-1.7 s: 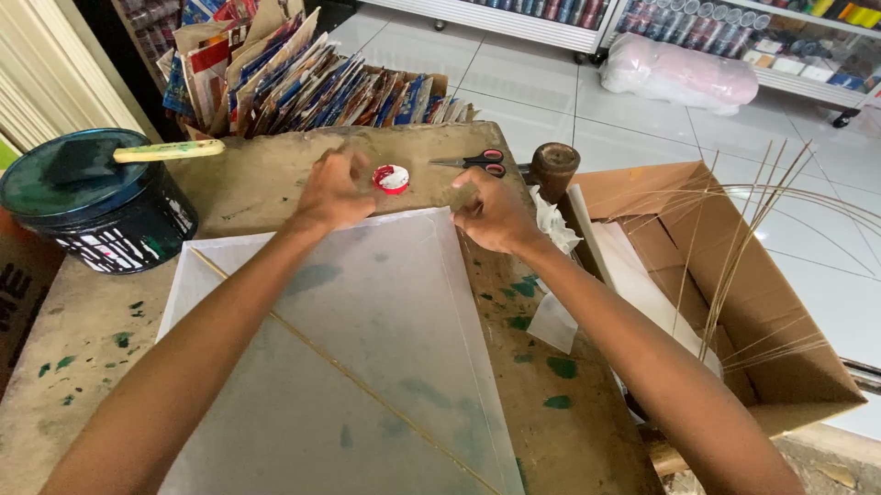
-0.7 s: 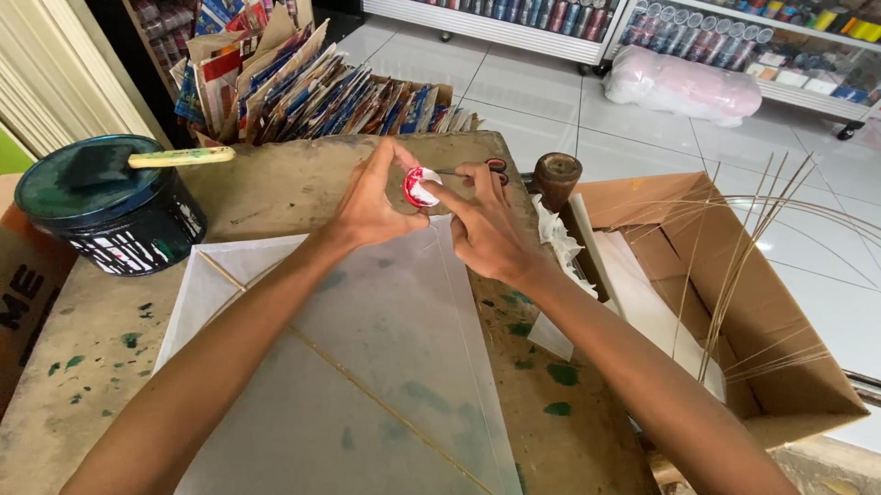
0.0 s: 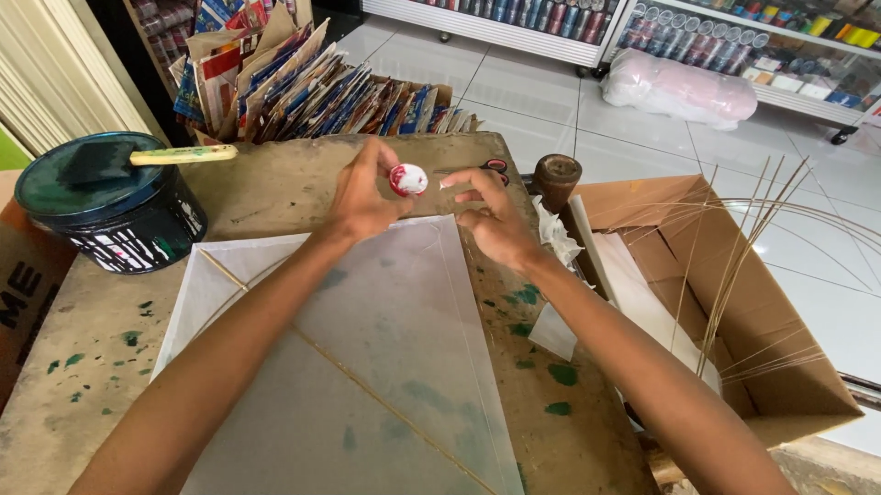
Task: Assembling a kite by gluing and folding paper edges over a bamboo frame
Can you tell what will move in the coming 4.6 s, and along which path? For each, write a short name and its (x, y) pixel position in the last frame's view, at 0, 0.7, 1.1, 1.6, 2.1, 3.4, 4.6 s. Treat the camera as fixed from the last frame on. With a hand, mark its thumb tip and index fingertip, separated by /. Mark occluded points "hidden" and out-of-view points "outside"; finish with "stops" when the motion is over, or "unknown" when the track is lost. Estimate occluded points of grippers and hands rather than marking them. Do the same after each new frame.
left hand: (410, 202)/(395, 166) (423, 245)/(436, 236) (423, 244)/(437, 237) (419, 244)/(435, 240) (420, 243)/(434, 239) (420, 244)/(437, 237) (413, 252)/(434, 242)
right hand: (462, 218)/(444, 181) (474, 233)/(450, 215) (473, 232)/(448, 216) (470, 234)/(448, 219) (466, 233)/(448, 220) (472, 245)/(453, 239) (434, 185)/(396, 181)

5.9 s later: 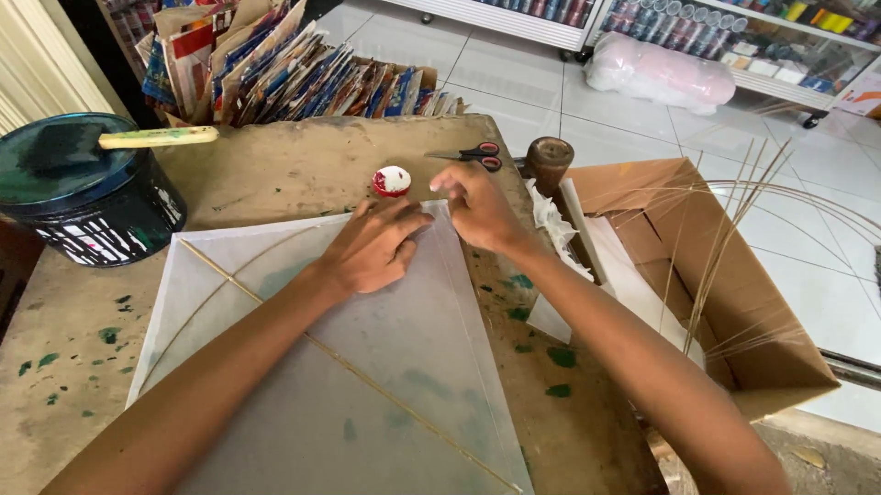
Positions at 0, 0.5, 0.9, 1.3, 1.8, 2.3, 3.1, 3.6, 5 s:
left hand: (409, 241)/(429, 229) (408, 244)/(433, 233) (409, 245)/(435, 235) (410, 246)/(435, 234) (411, 245)/(434, 233) (412, 244)/(437, 232) (410, 244)/(434, 232) (410, 242)/(434, 231) (403, 240)/(395, 256)
right hand: (456, 197)/(433, 187) (488, 248)/(456, 231) (477, 248)/(450, 237) (475, 253)/(451, 238) (486, 270)/(456, 253) (491, 296)/(461, 277) (503, 352)/(472, 333) (514, 378)/(480, 355) (422, 188)/(395, 185)

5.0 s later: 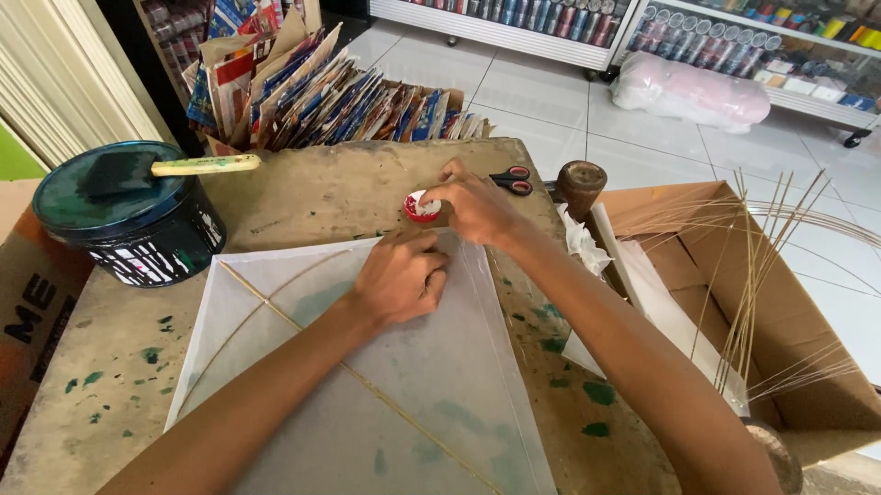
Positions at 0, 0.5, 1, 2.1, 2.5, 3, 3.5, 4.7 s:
left hand: (436, 265)/(428, 280) (438, 267)/(437, 272) (462, 303)/(463, 276) (495, 373)/(494, 347) (496, 373)/(494, 346) (495, 375)/(494, 346) (494, 373)/(494, 343) (430, 256)/(408, 214)
right hand: (454, 212)/(427, 208) (472, 203)/(440, 198) (546, 304)/(511, 296) (545, 386)/(511, 370) (541, 391)/(512, 376) (550, 422)/(523, 406) (575, 433)/(539, 417) (446, 215)/(421, 208)

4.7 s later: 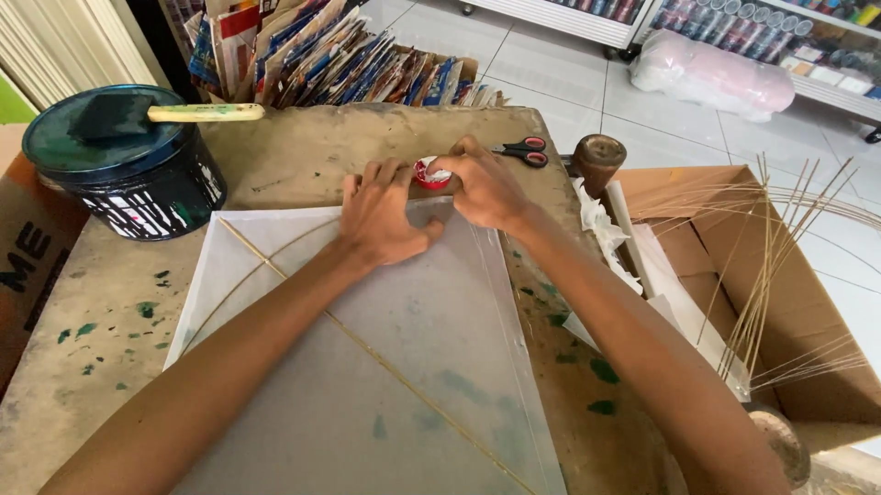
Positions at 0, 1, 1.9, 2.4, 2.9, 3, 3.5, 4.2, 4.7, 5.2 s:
left hand: (436, 225)/(416, 181) (464, 263)/(469, 252) (511, 407)/(512, 370) (511, 409)/(512, 369) (512, 410)/(512, 369) (513, 411)/(511, 370) (513, 409)/(511, 369) (511, 404)/(513, 364) (509, 402)/(511, 362) (512, 403)/(512, 345)
right hand: (455, 184)/(429, 176) (546, 270)/(515, 253) (575, 408)/(538, 392) (565, 421)/(527, 391) (569, 442)/(530, 410) (572, 446)/(533, 412) (580, 488)/(538, 447) outside outside outside

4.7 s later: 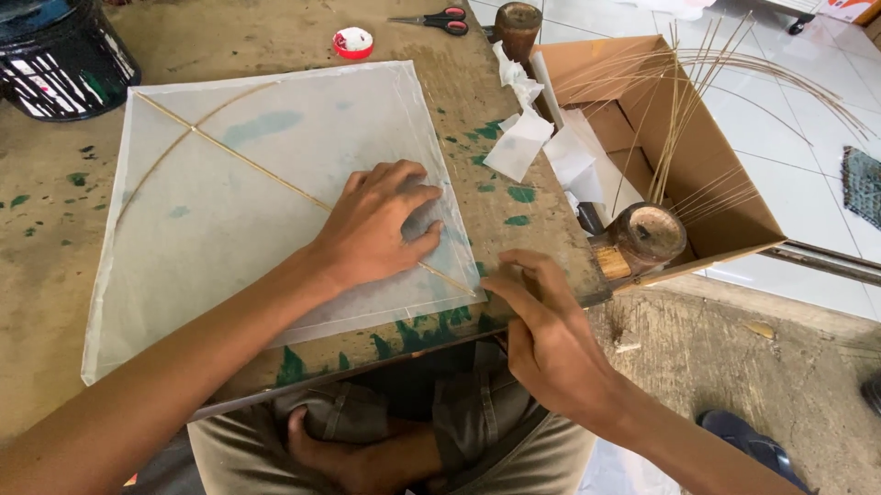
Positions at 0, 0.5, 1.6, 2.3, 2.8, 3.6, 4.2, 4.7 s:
left hand: (437, 226)/(437, 196) (438, 225)/(436, 179) (356, 59)/(327, 17) (349, 60)/(336, 31) (409, 191)/(413, 169) (459, 272)/(446, 224) stops
right hand: (521, 308)/(483, 285) (542, 295)/(489, 286) (370, 49)/(350, 48) (405, 65)/(368, 48) (477, 167)/(446, 151) (516, 275)/(475, 269) (506, 290)/(463, 276) (528, 307)/(477, 299)

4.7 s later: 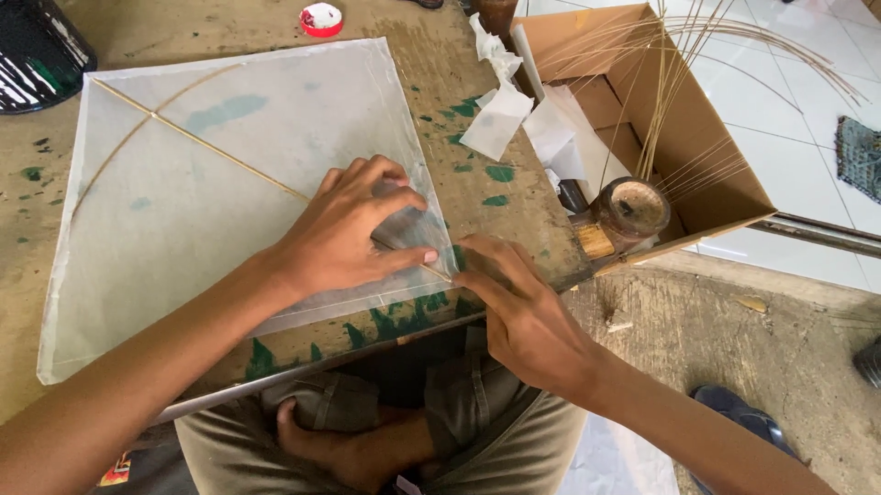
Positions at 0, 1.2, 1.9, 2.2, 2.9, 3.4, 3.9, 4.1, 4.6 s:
white paper kite with bamboo frame: (248, 193) (248, 193) (248, 193) (248, 193) (248, 193) (248, 193) (267, 200) stops
left hand: (433, 259)/(421, 214) (331, 45)/outside (326, 44)/outside (323, 41)/outside (328, 41)/outside (302, 33)/(300, 42) (327, 61)/(326, 61) (328, 66)/(329, 60) (330, 63)/(333, 59)
right hand: (505, 291)/(452, 285) (368, 30)/(328, 18) (362, 35)/(328, 35) (364, 34)/(326, 34) (394, 45)/(363, 16) (367, 40)/(334, 11) (357, 51)/(329, 17) (356, 60)/(330, 22) (347, 55)/(330, 16)

